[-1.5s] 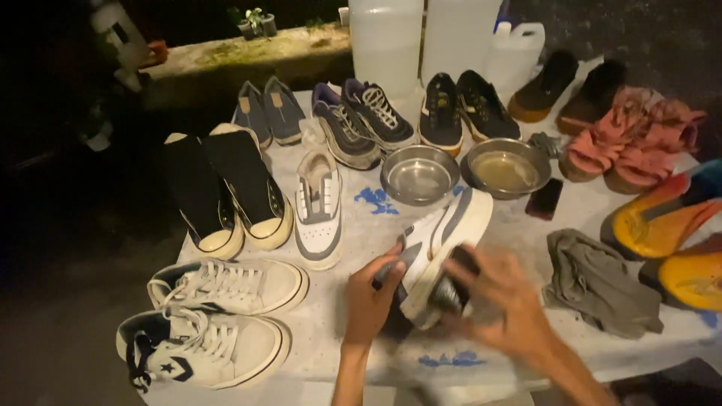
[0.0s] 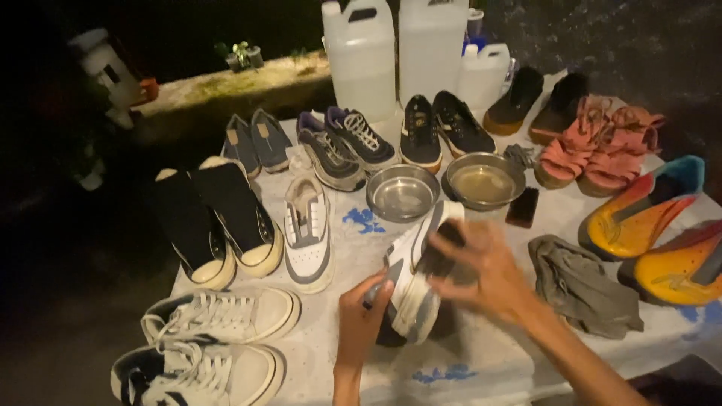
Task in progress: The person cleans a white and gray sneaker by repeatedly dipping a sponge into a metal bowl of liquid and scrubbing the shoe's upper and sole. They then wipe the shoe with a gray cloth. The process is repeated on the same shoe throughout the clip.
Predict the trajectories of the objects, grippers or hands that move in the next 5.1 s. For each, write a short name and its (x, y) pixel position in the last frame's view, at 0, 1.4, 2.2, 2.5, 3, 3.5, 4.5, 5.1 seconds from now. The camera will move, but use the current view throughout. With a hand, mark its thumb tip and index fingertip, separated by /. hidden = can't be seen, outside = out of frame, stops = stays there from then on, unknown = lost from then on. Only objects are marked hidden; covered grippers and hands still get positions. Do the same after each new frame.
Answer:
dark rectangular scrub brush: (441, 250) (430, 275) (425, 295) (421, 302) (424, 302) (424, 303) (428, 294) (437, 282)
right hand: (432, 284)/(430, 236) (437, 271)/(437, 248) (418, 321)/(418, 270) (412, 332)/(412, 281) (414, 335)/(415, 272) (412, 335)/(412, 275) (423, 323)/(418, 269) (439, 319)/(428, 264)

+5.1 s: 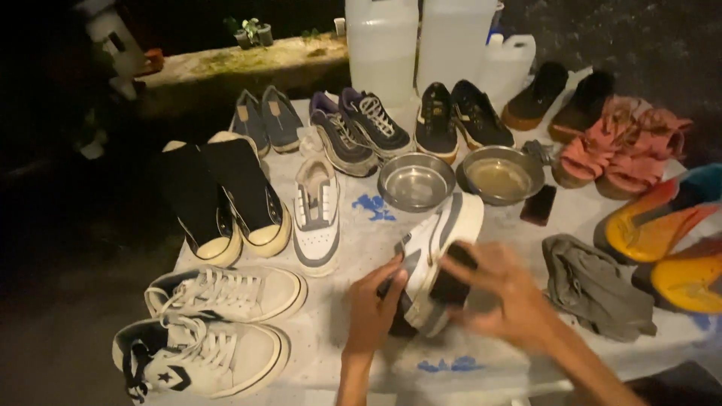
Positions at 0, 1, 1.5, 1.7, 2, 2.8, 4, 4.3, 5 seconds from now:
dark rectangular scrub brush: (453, 274) (476, 206) (479, 194) (476, 203) (476, 205) (476, 201) (482, 184) (481, 179) (470, 224)
right hand: (451, 312)/(446, 255) (461, 242)/(462, 194) (470, 233)/(466, 188) (467, 234)/(462, 183) (467, 233)/(464, 188) (471, 225)/(462, 186) (473, 220)/(465, 179) (471, 214)/(464, 174) (468, 253)/(457, 205)

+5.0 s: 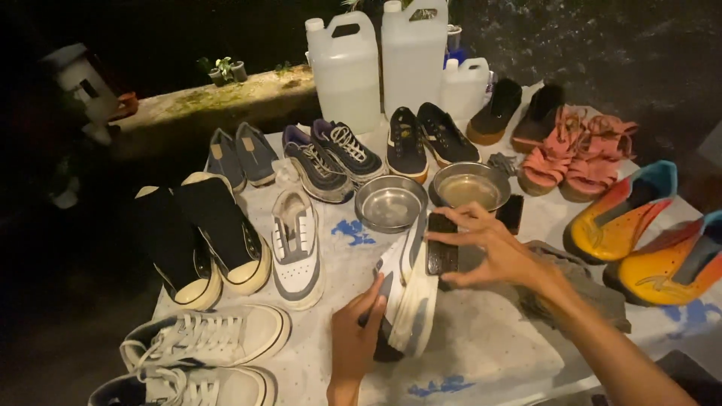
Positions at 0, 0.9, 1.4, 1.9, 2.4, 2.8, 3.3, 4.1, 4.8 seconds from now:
dark rectangular scrub brush: (442, 244) (440, 246) (441, 251) (443, 248) (444, 278) (447, 243) (444, 269) (384, 199) (386, 207)
right hand: (444, 273)/(427, 227) (441, 275)/(428, 226) (434, 290)/(433, 244) (436, 296)/(432, 246) (438, 307)/(432, 265) (437, 284)/(436, 236) (437, 301)/(434, 252) (376, 208)/(393, 188) (371, 184)/(389, 160)

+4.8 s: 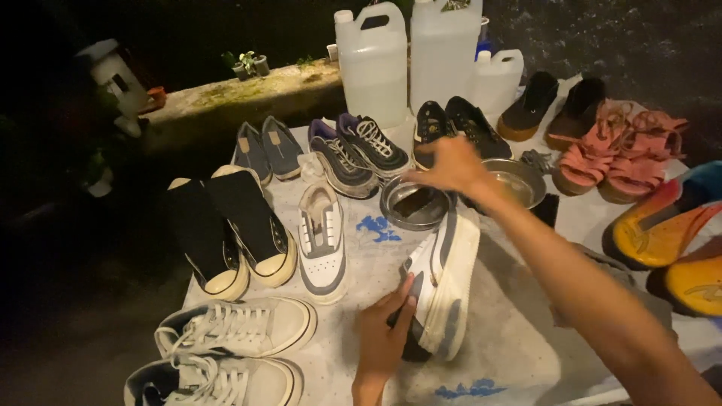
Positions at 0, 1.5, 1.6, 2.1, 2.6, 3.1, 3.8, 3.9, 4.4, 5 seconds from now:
gray cloth: (632, 299) (491, 232) (490, 232) (488, 252) (470, 275) (459, 312) (445, 324) (447, 327) (452, 328) (458, 330)
right hand: (400, 180)/(418, 155) (465, 208)/(456, 200) (467, 211)/(451, 197) (467, 234)/(455, 224) (461, 288)/(448, 275) (473, 319)/(440, 315) (487, 335)/(439, 317) (476, 350)/(427, 335) (446, 368)/(422, 339) (437, 325)/(435, 320)

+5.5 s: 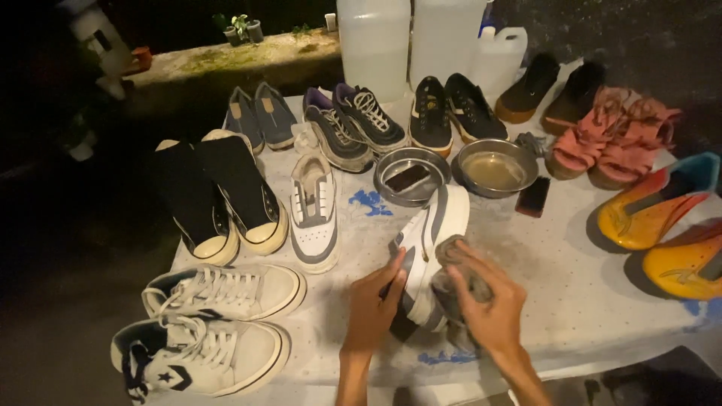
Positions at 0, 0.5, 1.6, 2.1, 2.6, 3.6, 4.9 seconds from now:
gray cloth: (460, 286) (455, 297) (463, 306) (494, 288) (480, 304) (470, 304) (503, 249)
right hand: (451, 268)/(452, 253) (420, 302)/(419, 285) (429, 309)/(419, 289) (486, 279)/(477, 264) (437, 315)/(435, 290) (438, 320)/(434, 299) (497, 239)/(492, 215)

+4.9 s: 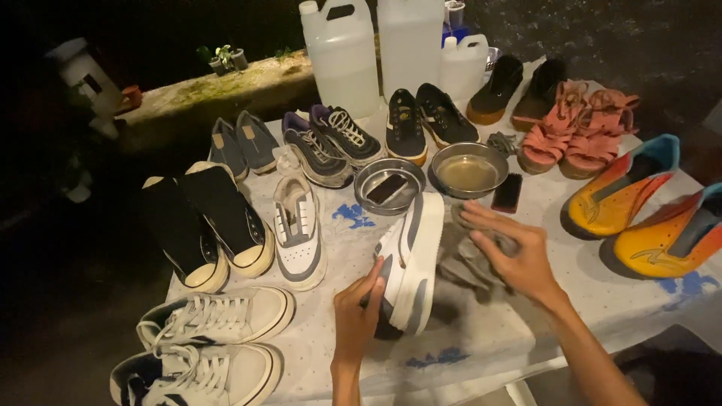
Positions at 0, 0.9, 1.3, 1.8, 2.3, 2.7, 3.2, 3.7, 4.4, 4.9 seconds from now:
white and gray sneaker: (411, 263) (419, 265) (419, 272) (418, 274) (416, 272) (417, 272) (418, 276) (420, 275) (415, 272) (414, 275)
gray cloth: (474, 250) (481, 255) (488, 244) (486, 257) (488, 260) (487, 248) (480, 255) (482, 255) (480, 239) (475, 274)
right hand: (467, 241)/(461, 219) (481, 238)/(477, 213) (469, 214)/(459, 203) (461, 244)/(456, 225) (482, 246)/(476, 224) (463, 214)/(452, 203) (461, 233)/(452, 215) (462, 217)/(454, 220) (458, 203)/(449, 191) (440, 251)/(433, 234)

